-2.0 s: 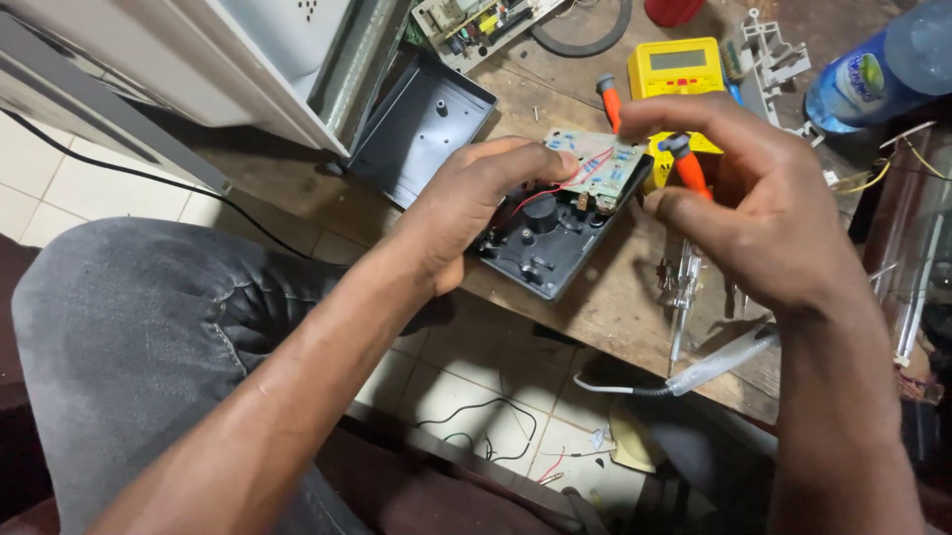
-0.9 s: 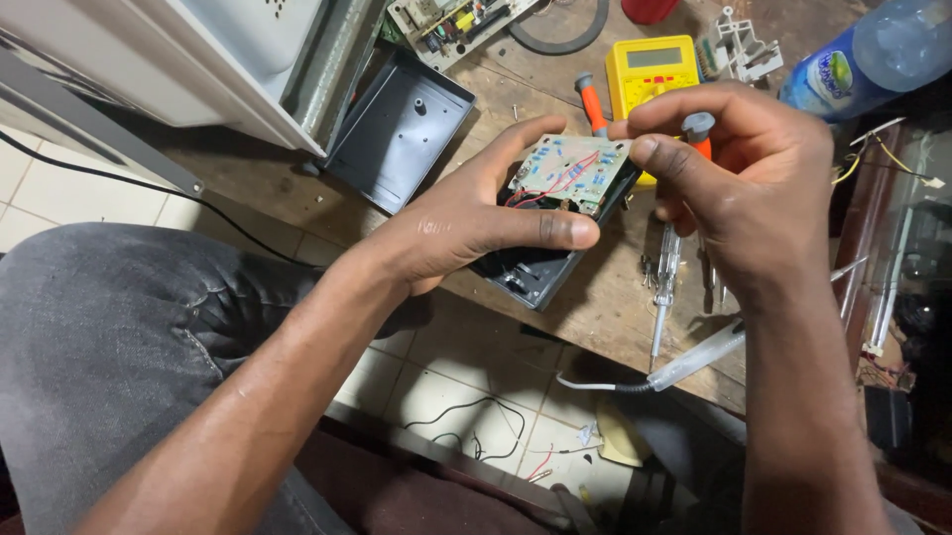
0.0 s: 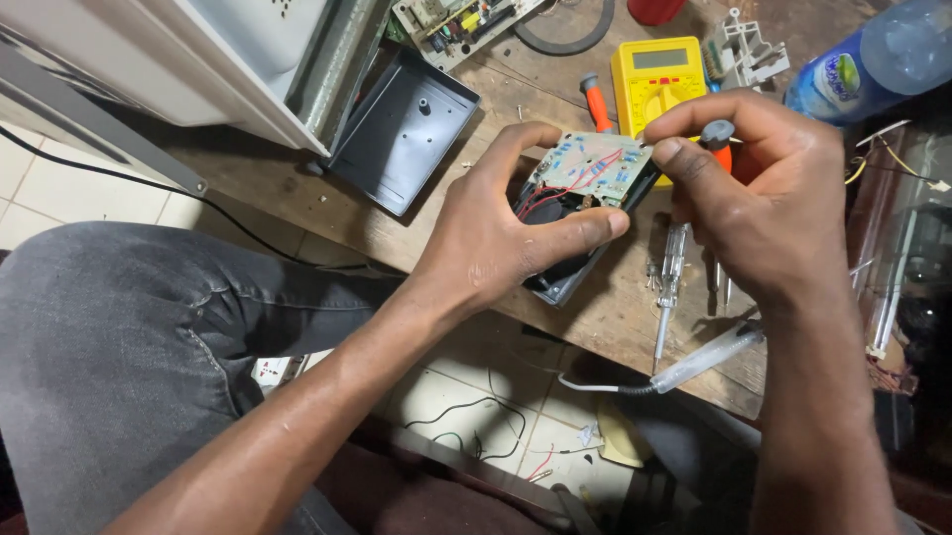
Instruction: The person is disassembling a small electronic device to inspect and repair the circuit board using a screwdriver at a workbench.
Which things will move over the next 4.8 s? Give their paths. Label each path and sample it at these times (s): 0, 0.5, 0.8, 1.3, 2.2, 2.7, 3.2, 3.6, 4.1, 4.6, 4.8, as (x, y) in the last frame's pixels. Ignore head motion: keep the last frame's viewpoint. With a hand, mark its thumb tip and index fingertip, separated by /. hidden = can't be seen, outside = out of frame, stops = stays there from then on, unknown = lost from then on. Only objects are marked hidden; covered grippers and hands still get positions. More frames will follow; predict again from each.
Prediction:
black analog multimeter with exposed circuit board: (580, 213) (581, 216) (577, 215) (576, 209) (571, 215) (566, 210) (561, 209) (556, 213) (553, 217) (565, 208) (563, 210)
orange and grey screwdriver: (720, 158) (716, 173) (711, 179) (689, 207) (677, 201) (667, 210) (657, 205) (654, 219) (646, 201) (657, 185) (652, 185)
left hand: (615, 225)/(566, 145) (603, 230)/(574, 148) (602, 238)/(565, 145) (609, 226)/(558, 137) (555, 152)/(555, 172) (559, 152)/(557, 159) (554, 145)/(561, 146) (559, 151)/(558, 156) (547, 147)/(547, 151) (529, 134)/(559, 150) (531, 136)/(562, 149)
right hand: (656, 142)/(655, 137) (652, 170)/(651, 158) (654, 176)/(643, 163) (635, 164)/(628, 153) (631, 145)/(620, 153) (622, 149)/(613, 165) (609, 149)/(595, 150) (598, 174)/(592, 149) (588, 172)/(587, 158) (584, 152)/(600, 144) (575, 151)/(599, 145)

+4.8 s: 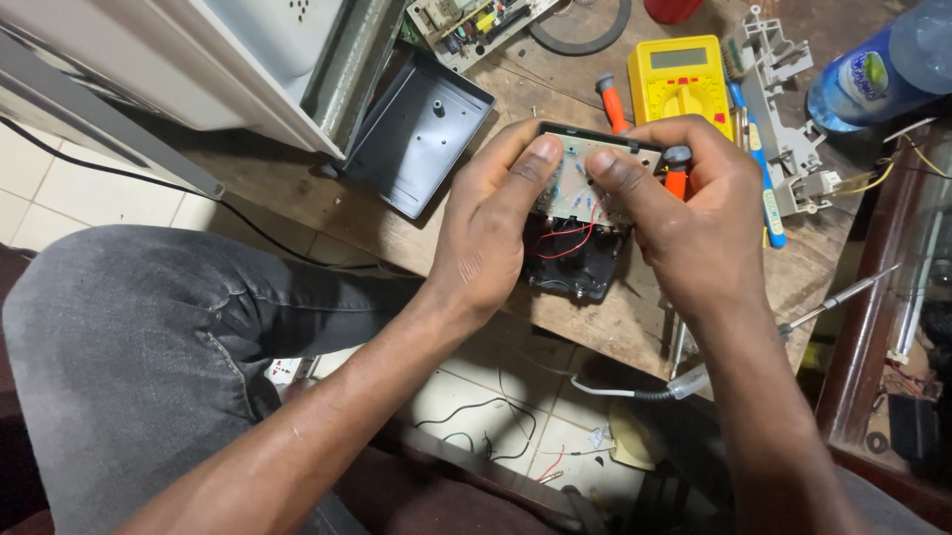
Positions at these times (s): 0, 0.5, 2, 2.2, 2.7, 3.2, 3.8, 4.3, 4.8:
black analog multimeter with exposed circuit board: (583, 213) (595, 211) (597, 193) (596, 195) (610, 184) (584, 158) (578, 162) (586, 177) (586, 177)
orange and grey screwdriver: (675, 187) (685, 203) (701, 207) (693, 209) (676, 193) (682, 199) (669, 206) (682, 215) (677, 207)
left hand: (553, 138)/(583, 150) (593, 146)/(619, 112) (598, 251)/(626, 104) (605, 254)/(629, 110) (636, 260)/(635, 93) (607, 242)/(551, 59) (602, 238)/(539, 63) (615, 215)/(546, 76) (557, 204)/(555, 75)
right hand: (596, 152)/(620, 146) (646, 140)/(640, 143) (642, 155)/(665, 148) (641, 157)/(660, 149) (673, 151)/(672, 123) (671, 153)/(657, 141) (610, 184)/(626, 143) (631, 170)/(643, 145) (638, 167)/(642, 141)

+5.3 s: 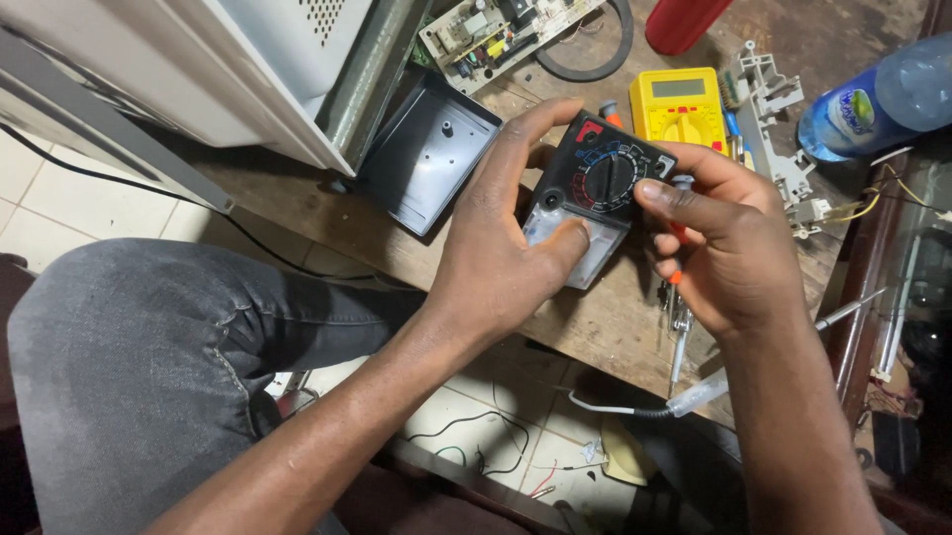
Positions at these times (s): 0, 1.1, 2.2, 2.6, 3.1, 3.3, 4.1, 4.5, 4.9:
black analog multimeter with exposed circuit board: (595, 196) (597, 201) (598, 255) (600, 251) (592, 274) stops
orange and grey screwdriver: (678, 233) (678, 248) (707, 232) (688, 249) (710, 223) (708, 224) (712, 246) (709, 238) (708, 246)
left hand: (566, 227)/(578, 109) (626, 231)/(598, 108) (620, 260)/(670, 176) (627, 239)/(657, 196) (611, 192)/(643, 230) (613, 195)/(648, 210) (603, 212)/(661, 204) (601, 210)/(658, 191) (617, 238)/(652, 203)
right hand: (640, 198)/(641, 155) (639, 182)/(633, 152) (648, 209)/(646, 205) (640, 190)/(642, 202) (638, 198)/(644, 205) (631, 210)/(641, 206) (645, 214)/(651, 217) stops

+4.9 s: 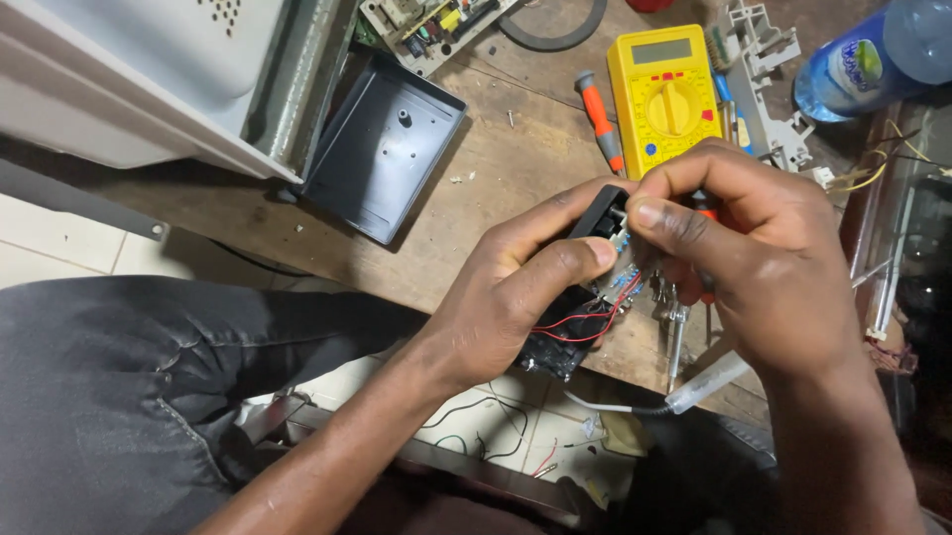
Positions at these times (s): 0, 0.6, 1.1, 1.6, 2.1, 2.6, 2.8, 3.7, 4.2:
black analog multimeter with exposed circuit board: (585, 285) (588, 278) (592, 284) (588, 273) (599, 272) (602, 273) (602, 272) (588, 260) (589, 261)
orange and grey screwdriver: (705, 245) (713, 231) (722, 228) (725, 230) (709, 234) (716, 217) (718, 226) (710, 262) (704, 260)
left hand: (602, 248)/(640, 198) (600, 227)/(643, 179) (619, 283)/(620, 275) (582, 204)/(604, 234) (587, 241)/(602, 231) (598, 246)/(611, 218) (599, 246)/(610, 216) (578, 218)/(602, 187) (573, 218)/(596, 189)
right hand: (636, 205)/(641, 217) (625, 192)/(636, 195) (627, 191)/(635, 192) (624, 209)/(636, 189) (602, 229)/(612, 180) (640, 207)/(617, 178) (636, 209)/(616, 176) (644, 255)/(609, 160) (643, 257)/(613, 162)

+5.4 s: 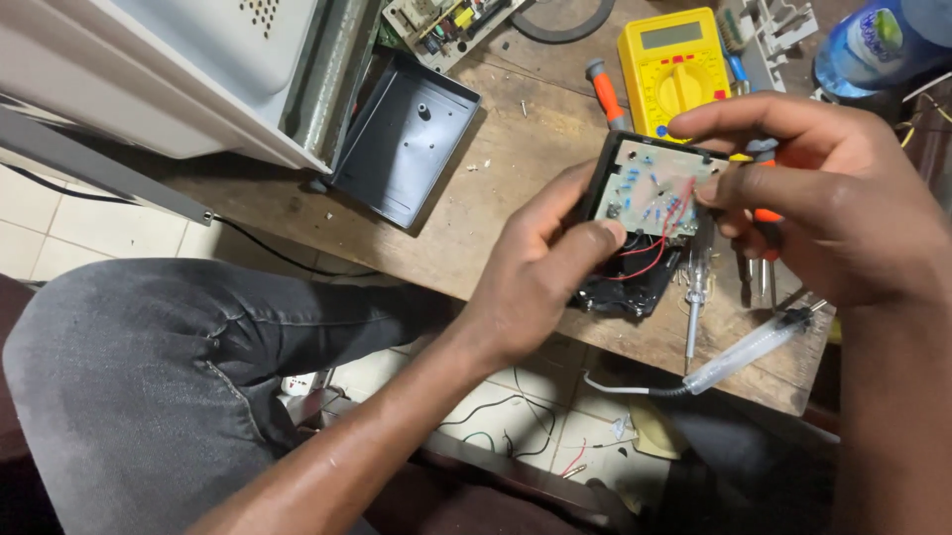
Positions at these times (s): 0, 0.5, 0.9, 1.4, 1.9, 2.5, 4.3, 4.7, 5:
black analog multimeter with exposed circuit board: (644, 224) (650, 225) (653, 228) (646, 230) (647, 229) (639, 223) (614, 197) (563, 172) (561, 169)
orange and grey screwdriver: (766, 208) (765, 202) (767, 204) (769, 206) (777, 204) (789, 221) outside (816, 140) (749, 115)
left hand: (613, 224)/(635, 165) (627, 255)/(638, 147) (632, 257)/(641, 146) (624, 252)/(638, 163) (621, 253)/(636, 167) (617, 241)/(616, 148) (587, 199)/(598, 139) (542, 163)/(553, 121) (542, 165)/(552, 126)
right hand: (704, 192)/(680, 132) (700, 183)/(683, 121) (706, 185)/(682, 122) (703, 194)/(684, 124) (699, 191)/(685, 124) (673, 179)/(658, 135) outside (857, 56)/(842, 91) (664, 72)/(710, 150)

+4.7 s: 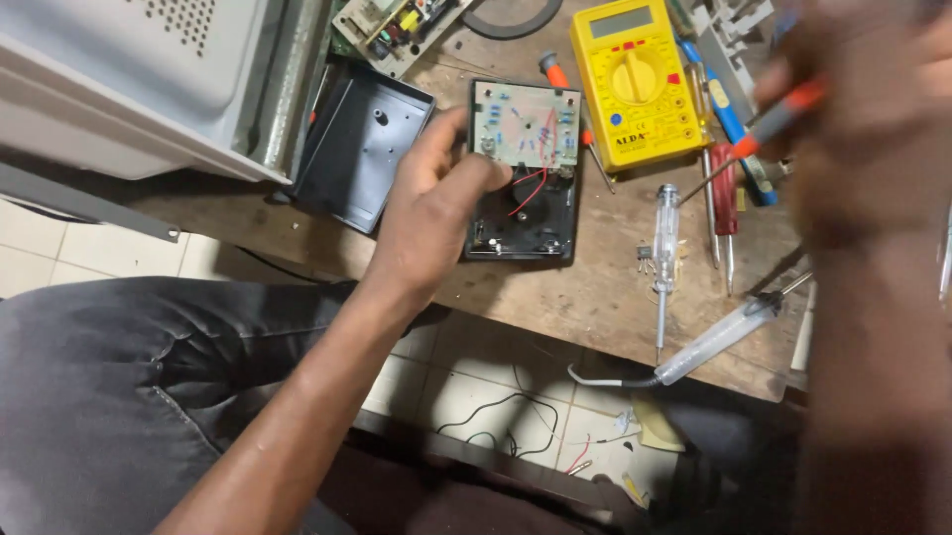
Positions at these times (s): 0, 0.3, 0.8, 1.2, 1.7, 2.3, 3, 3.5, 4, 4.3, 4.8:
black analog multimeter with exposed circuit board: (522, 172) (519, 170) (521, 175) (521, 175) (514, 165) (510, 175) (510, 175) (510, 175) (510, 175) (510, 175) (502, 186)
black plastic back cover: (363, 146) (363, 146) (363, 146) (363, 146) (363, 146) (372, 130) (502, 108) (535, 145) (530, 111) (669, 72) (699, 54)
orange and grey screwdriver: (771, 123) (682, 104) (628, 136) (622, 138) (636, 131) (601, 221) (561, 243) stops
left hand: (495, 165)/(508, 122) (495, 168)/(507, 127) (486, 169)/(507, 131) (483, 171)/(506, 133) (494, 164)/(504, 126) (384, 214)/(371, 213) (422, 163)/(412, 120) (486, 191)/(458, 147) (450, 147)/(447, 88) (489, 172)/(467, 96) (476, 215)/(459, 97)
right hand: (812, 33)/(802, 70) (610, 64)/(659, 142) (571, 121)/(604, 163) (566, 116)/(609, 149) (580, 118)/(599, 120) (578, 163)/(590, 186) (570, 102)/(580, 77) (577, 128)/(591, 54) (582, 110)/(601, 119) (760, 51)/(748, 43) (799, 27)/outside

